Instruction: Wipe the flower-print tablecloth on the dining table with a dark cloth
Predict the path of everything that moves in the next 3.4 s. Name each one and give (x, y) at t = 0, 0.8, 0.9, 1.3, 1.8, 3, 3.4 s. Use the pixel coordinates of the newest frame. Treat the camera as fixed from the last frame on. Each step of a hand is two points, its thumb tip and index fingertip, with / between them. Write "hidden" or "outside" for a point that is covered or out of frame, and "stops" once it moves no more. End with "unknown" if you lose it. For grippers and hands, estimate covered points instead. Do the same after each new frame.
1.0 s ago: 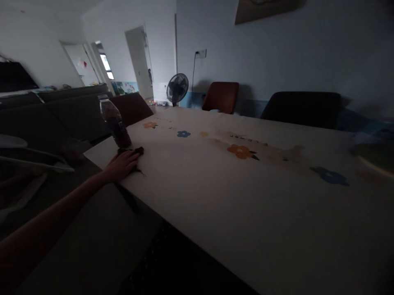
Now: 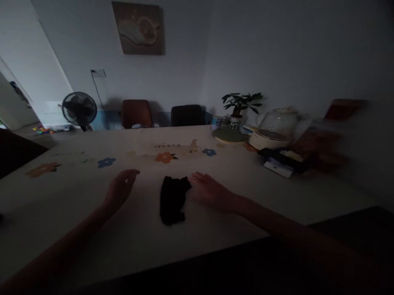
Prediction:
dark cloth: (174, 198) (111, 166) (112, 164) (148, 163) (208, 156) (107, 162) (135, 159)
left hand: (137, 173)/(140, 174) (122, 173)/(128, 172) (122, 173)/(129, 173) (130, 179)/(134, 179) (131, 179)/(133, 183) (122, 176)/(130, 179) (125, 179)/(130, 180)
right hand: (190, 197)/(187, 181) (103, 167)/(104, 162) (107, 164)/(107, 159) (147, 165)/(144, 158) (208, 157)/(206, 151) (97, 172)/(95, 164) (129, 162)/(127, 159)

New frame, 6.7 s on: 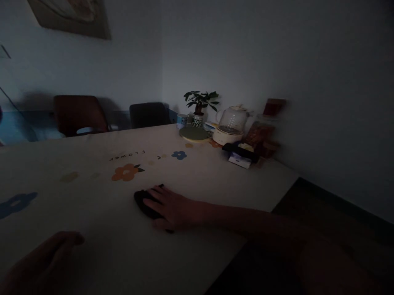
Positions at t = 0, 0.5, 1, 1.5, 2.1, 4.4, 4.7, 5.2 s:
dark cloth: (153, 205) (196, 157) (180, 148) (110, 149) (14, 185) (202, 171) (207, 155) (198, 175)
right hand: (149, 227)/(142, 201) (191, 158)/(192, 152) (174, 150)/(179, 145) (97, 150)/(106, 145) outside/(3, 186) (201, 178)/(199, 168) (206, 160)/(205, 153) (200, 184)/(196, 173)

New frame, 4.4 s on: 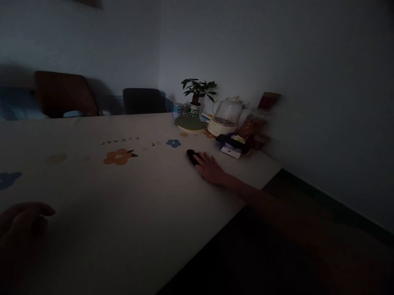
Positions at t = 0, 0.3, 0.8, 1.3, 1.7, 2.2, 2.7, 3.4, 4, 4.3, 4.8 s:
dark cloth: (195, 159) (201, 144) (192, 162) (138, 201) (147, 173) (92, 175) (124, 148) (140, 142) (163, 160) (169, 168) (157, 147)
right hand: (194, 165)/(193, 156) (200, 149)/(200, 142) (192, 170)/(189, 160) (134, 190)/(123, 186) (152, 153)/(152, 146) (72, 190)/(74, 168) (112, 147)/(116, 144) (126, 140)/(132, 137) (156, 165)/(154, 159) (157, 170)/(161, 173) (148, 139)/(151, 148)

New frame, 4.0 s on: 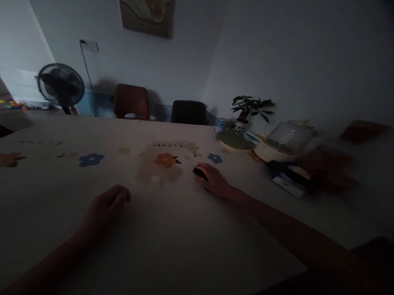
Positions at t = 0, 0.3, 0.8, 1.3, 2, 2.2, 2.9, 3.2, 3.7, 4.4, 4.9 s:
dark cloth: (201, 174) (206, 184) (199, 160) (189, 202) (159, 174) (179, 172) (187, 149) (190, 145) (196, 135) (208, 227) (213, 222)
left hand: (129, 192)/(127, 201) (128, 192)/(127, 201) (128, 192)/(127, 200) (129, 192)/(129, 201) (120, 187)/(124, 194) (122, 187)/(125, 195) (125, 189)/(126, 196) (125, 189)/(126, 196) (122, 189)/(124, 195) (140, 209)/(142, 203) (221, 249)/(228, 227)
right hand: (196, 178)/(193, 170) (197, 184)/(199, 187) (194, 150)/(194, 160) (183, 212)/(177, 200) (147, 159)/(157, 167) (167, 154)/(176, 164) (180, 127)/(181, 135) unknown

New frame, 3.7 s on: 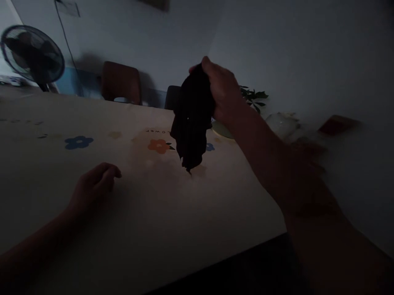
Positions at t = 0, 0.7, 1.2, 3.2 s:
dark cloth: (193, 117) (198, 206) (203, 201) (255, 214)
left hand: (115, 170)/(118, 176) (135, 188)/(136, 184) (209, 223)/(217, 205) (272, 238)/(269, 219)
right hand: (205, 56)/(192, 73) (249, 188)/(243, 182) (289, 205)/(278, 199) unknown

